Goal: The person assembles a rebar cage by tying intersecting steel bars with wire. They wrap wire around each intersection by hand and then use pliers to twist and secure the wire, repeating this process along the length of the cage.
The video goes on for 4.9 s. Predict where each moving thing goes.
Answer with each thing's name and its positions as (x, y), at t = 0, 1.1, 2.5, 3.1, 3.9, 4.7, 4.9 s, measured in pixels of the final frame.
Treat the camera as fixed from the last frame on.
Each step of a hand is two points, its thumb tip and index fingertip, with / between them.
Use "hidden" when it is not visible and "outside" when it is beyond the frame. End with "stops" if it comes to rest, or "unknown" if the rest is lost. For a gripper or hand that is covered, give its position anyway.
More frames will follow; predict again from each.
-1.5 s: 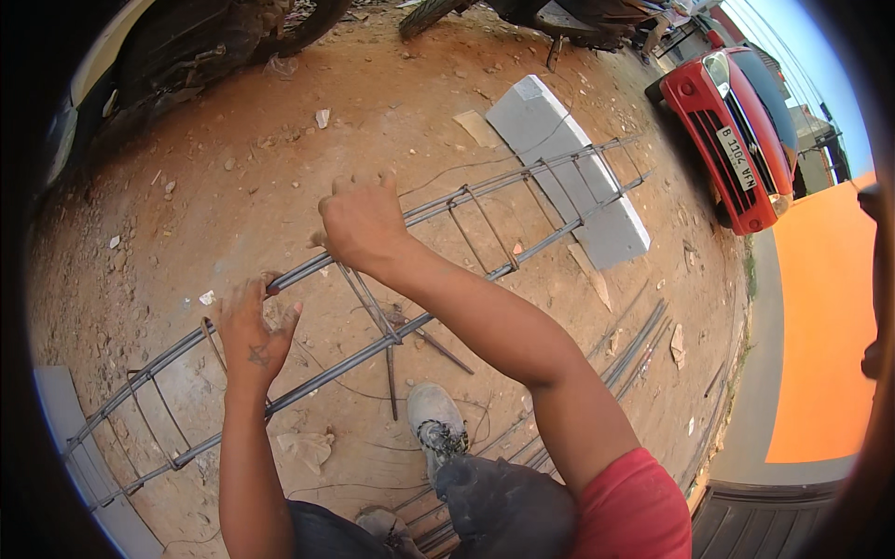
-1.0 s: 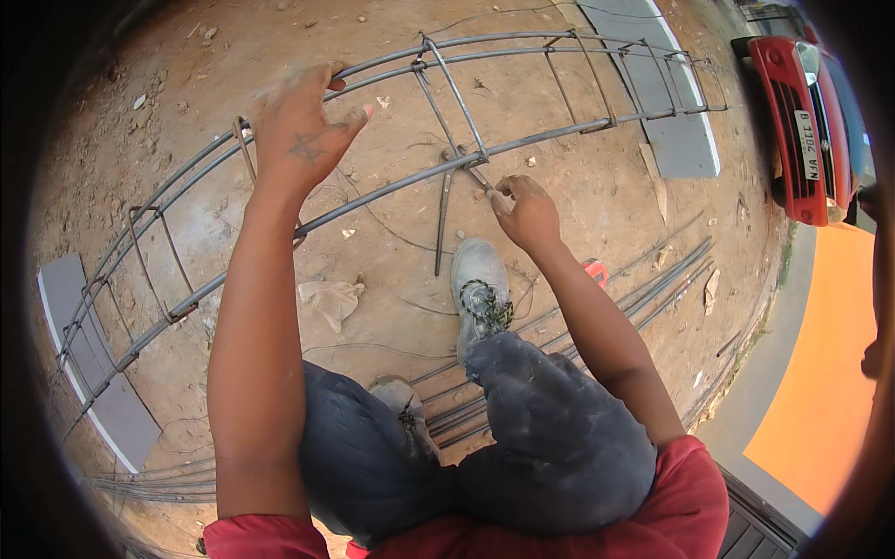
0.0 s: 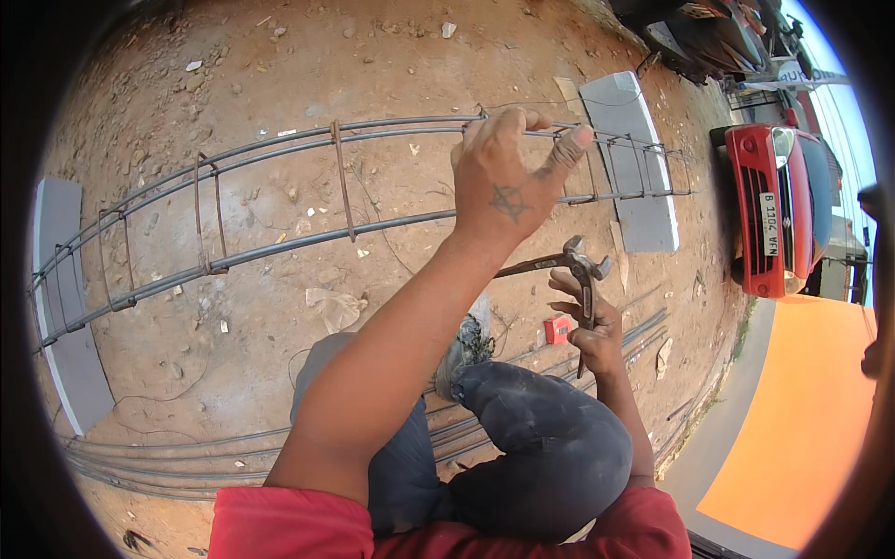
long-handled steel pliers: (566, 284) (554, 47) (490, 58) (484, 60) (498, 83) (540, 74) (538, 77)
long thin tie wire: (552, 102) (552, 102) (520, 107) (546, 114) (564, 107) (530, 86) (525, 82)
left hand: (579, 143)/(534, 123) (574, 146)/(556, 155) (522, 101)/(516, 127) (530, 100)/(517, 130) (527, 96)/(535, 131) (517, 80)/(532, 80) (508, 77)/(526, 82)
right hand: (574, 336)/(559, 283) (590, 46)/(566, 49) (505, 72)/(498, 75) (491, 62)/(458, 79) (516, 68)/(511, 78) (579, 86)/(571, 104) (613, 78)/(589, 79)

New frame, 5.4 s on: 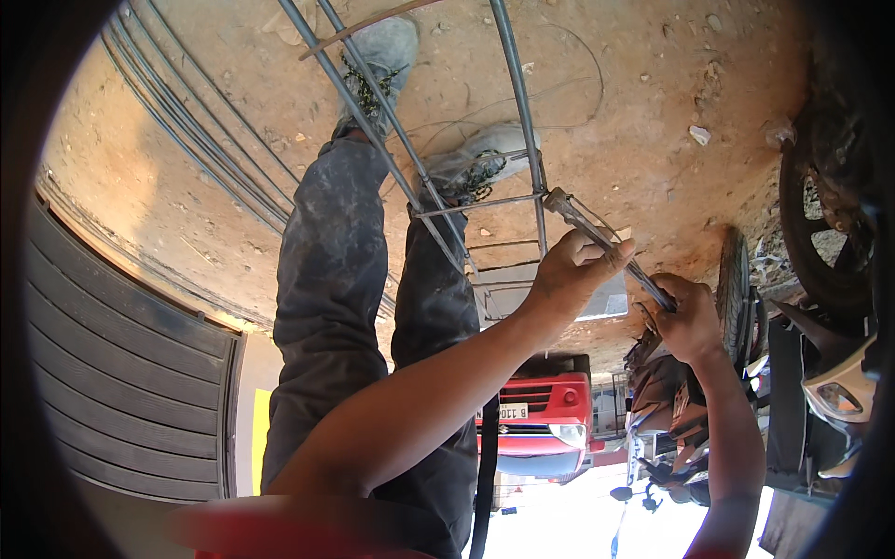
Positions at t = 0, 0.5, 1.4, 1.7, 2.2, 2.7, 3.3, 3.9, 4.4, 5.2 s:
long-handled steel pliers: (604, 245) (610, 252) (578, 276) (572, 274) (623, 232) (624, 226) (623, 195) (628, 255) (632, 234) (604, 264)
long thin tie wire: (604, 226) (635, 234) hidden hidden hidden hidden hidden hidden hidden hidden
left hand: (627, 241)/(614, 243) (633, 217)/(615, 264) (595, 231)/(607, 269) (600, 241)/(585, 270) (625, 190)/(630, 206) (640, 205)/(636, 192) (636, 171)/(632, 173) (629, 204)/(623, 238) (620, 185)/(639, 212) (612, 211)/(607, 230)
right hand: (659, 307)/(651, 292) (671, 330)/(636, 312) (579, 351)/(571, 355) (562, 357)/(558, 353) (691, 282)/(692, 247) (691, 258)/(683, 233) (682, 202)/(676, 193) (673, 306)/(662, 283) (690, 291)/(705, 287) (629, 345)/(628, 364)

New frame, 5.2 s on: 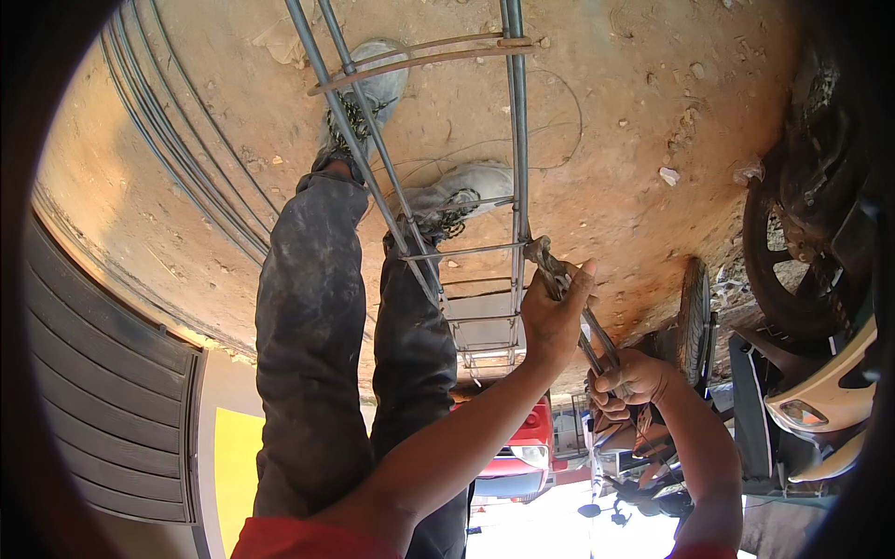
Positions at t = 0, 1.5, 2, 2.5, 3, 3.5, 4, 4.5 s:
long-handled steel pliers: (576, 307) (481, 299) stops
long thin tie wire: hidden (448, 300) (392, 127) (448, 63) (468, 48) (454, 48) (426, 85) (421, 104)
left hand: (587, 260)/(580, 275) (451, 321)/(441, 298) outside (539, 62)/(558, 37) (554, 20)/outside (417, 16)/(442, 7) outside (501, 25)/(461, 16)
right hand: (598, 381)/(597, 397) (421, 339)/(415, 310) (375, 140)/(372, 124) (419, 61)/(442, 48) (444, 64)/(435, 55) (449, 68)/(447, 55) (456, 65)/(472, 51) (460, 80)/(455, 68)

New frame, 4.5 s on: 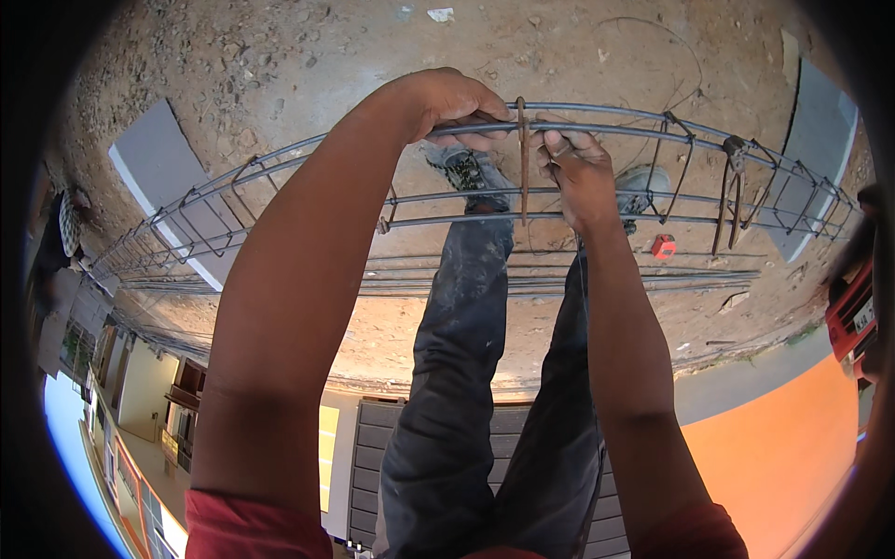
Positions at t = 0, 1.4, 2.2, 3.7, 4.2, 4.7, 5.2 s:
long thin tie wire: (557, 162) (562, 240) (546, 232) (662, 273) (556, 245) (552, 245) (541, 145)
left hand: (506, 109)/(499, 122) (508, 109)/(497, 101) (513, 108)/(503, 102) (512, 106)/(497, 98) (503, 99)/(499, 99) (512, 140)/(513, 96) (526, 146)/(510, 104)
right hand: (547, 132)/(538, 131) (526, 130)/(514, 123) (544, 117)/(534, 100) (526, 164)/(519, 141) (539, 123)/(530, 101) (544, 126)/(534, 105) (535, 134)/(525, 117)

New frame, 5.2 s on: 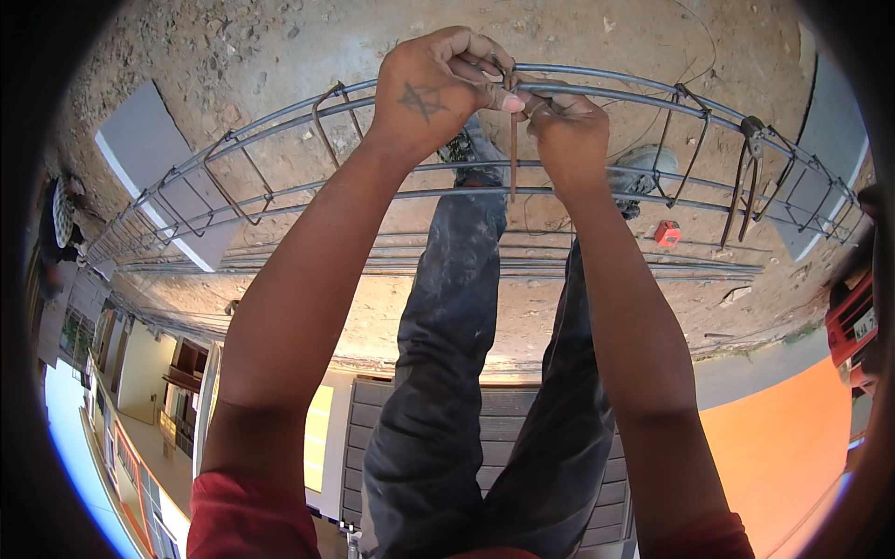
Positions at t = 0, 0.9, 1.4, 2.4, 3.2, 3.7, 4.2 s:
long thin tie wire: (534, 112) (535, 122) (455, 61) (463, 27) (488, 5) outside outside
left hand: (517, 111)/(498, 65) (511, 93)/(509, 65) (518, 88)/(503, 77) (492, 63)/(493, 62) (520, 55)/(511, 55) (533, 57)/(517, 53) outside/(389, 3)
right hand: (529, 100)/(518, 82) (559, 133)/(555, 129) (462, 46)/(452, 34) (523, 81)/(527, 72) (553, 98)/(565, 85) (557, 114)/(572, 111) (528, 84)/(524, 68)

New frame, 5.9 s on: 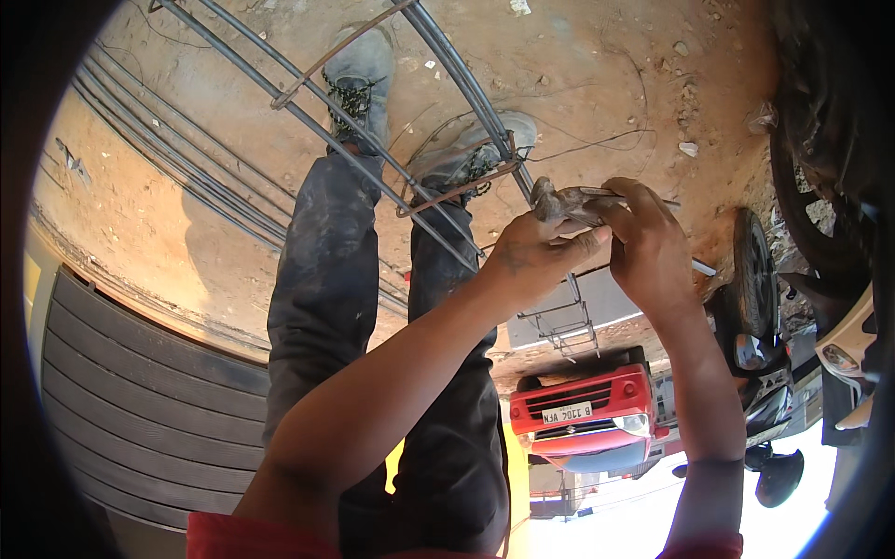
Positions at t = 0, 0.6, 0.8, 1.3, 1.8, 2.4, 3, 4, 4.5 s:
long-handled steel pliers: (608, 221) (602, 158) (606, 156) (599, 173) (573, 205) (601, 225) (615, 224) (607, 204) (572, 244)
long thin tie wire: (594, 143) hidden hidden hidden hidden (614, 257) hidden (657, 190) (609, 262)
left hand: (607, 246)/(592, 227) (589, 235)/(565, 211) (581, 217)/(561, 200) (592, 223)/(560, 196) (593, 208)/(576, 212) (581, 157)/(588, 176) (619, 168)/(620, 184) (603, 160)/(617, 167) (579, 198)/(576, 218)
right hand: (618, 227)/(599, 205) (610, 165)/(598, 153) (626, 160)/(616, 142) (624, 189)/(622, 174) (582, 233)/(582, 235) (675, 298)/(671, 242) (691, 310)/(664, 307) (699, 268)/(686, 273) (595, 337)/(587, 329)

